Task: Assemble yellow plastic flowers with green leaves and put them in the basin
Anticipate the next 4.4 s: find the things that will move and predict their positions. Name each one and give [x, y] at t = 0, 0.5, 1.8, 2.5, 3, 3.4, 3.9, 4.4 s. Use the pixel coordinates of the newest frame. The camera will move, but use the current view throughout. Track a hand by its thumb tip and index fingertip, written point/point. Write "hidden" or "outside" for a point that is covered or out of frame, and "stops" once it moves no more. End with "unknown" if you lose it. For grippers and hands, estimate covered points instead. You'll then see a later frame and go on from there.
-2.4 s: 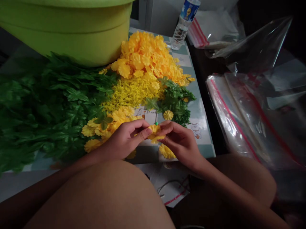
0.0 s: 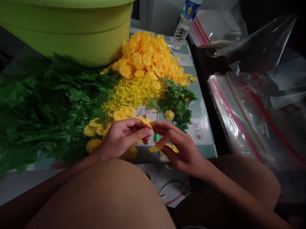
yellow plastic flower: [155, 148] [155, 150] [156, 149] [155, 147] [154, 147] [154, 146] [154, 148] [151, 155]
left hand: [150, 131]/[149, 131] [150, 129]/[148, 135] [149, 127]/[150, 134] [149, 128]/[150, 135] [148, 129]/[150, 134] [146, 130]/[148, 133] [147, 130]/[148, 138] [150, 132]/[150, 138]
right hand: [160, 147]/[158, 152] [161, 148]/[157, 153] [161, 147]/[160, 153] [163, 145]/[157, 150] [162, 144]/[155, 149] [156, 147]/[151, 148] [162, 146]/[155, 152] [161, 151]/[151, 158]

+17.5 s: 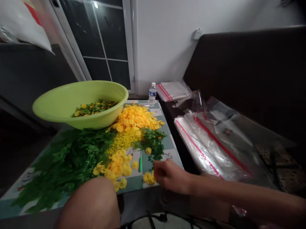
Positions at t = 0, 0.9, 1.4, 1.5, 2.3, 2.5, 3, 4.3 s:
yellow plastic flower: hidden [149, 154] [154, 150] [157, 148] [165, 147] [166, 146] [165, 147] [151, 164]
right hand: [160, 180]/[159, 179] [149, 155]/[150, 154] [155, 151]/[155, 151] [156, 149]/[157, 149] [163, 148]/[165, 146] [165, 147]/[166, 147] [163, 148]/[164, 148] [151, 165]/[150, 163]

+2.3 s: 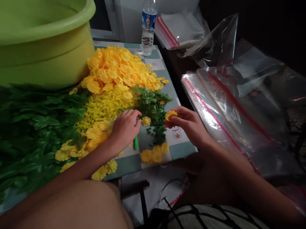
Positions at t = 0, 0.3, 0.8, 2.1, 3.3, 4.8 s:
yellow plastic flower: [171, 115] [173, 114] [170, 115] [150, 146] [164, 118] [156, 128]
left hand: [140, 120]/[141, 117] [141, 114]/[140, 106] [141, 100]/[141, 101] [141, 136]/[140, 129] [151, 147]/[149, 145] [150, 134]/[147, 138]
right hand: [169, 117]/[170, 114] [172, 116]/[172, 115] [168, 117]/[169, 117] [149, 147]/[148, 146] [161, 119]/[163, 119] [154, 129]/[156, 127]

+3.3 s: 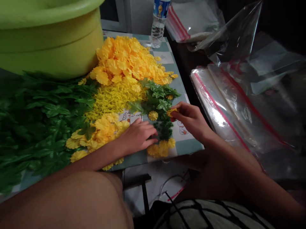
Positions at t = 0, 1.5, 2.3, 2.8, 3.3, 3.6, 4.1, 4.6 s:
yellow plastic flower: [173, 112] [164, 121] [167, 119] [165, 124] [163, 140] [161, 139] [158, 140] [157, 139]
small green plastic calyx: hidden [156, 125] [156, 125] [154, 123] [152, 134] [155, 136] stops
left hand: [157, 140]/[154, 138] [158, 127]/[155, 131] [153, 128]/[154, 131] [155, 125]/[153, 131] [152, 129]/[148, 138] [153, 132]/[151, 140] [154, 135]/[152, 141] [153, 136]/[152, 142]
right hand: [170, 113]/[172, 112] [163, 122]/[164, 120] [165, 119]/[166, 117] [164, 124]/[164, 123] [166, 139]/[158, 139] [166, 138]/[160, 142] [164, 139]/[159, 142] [163, 138]/[159, 143]

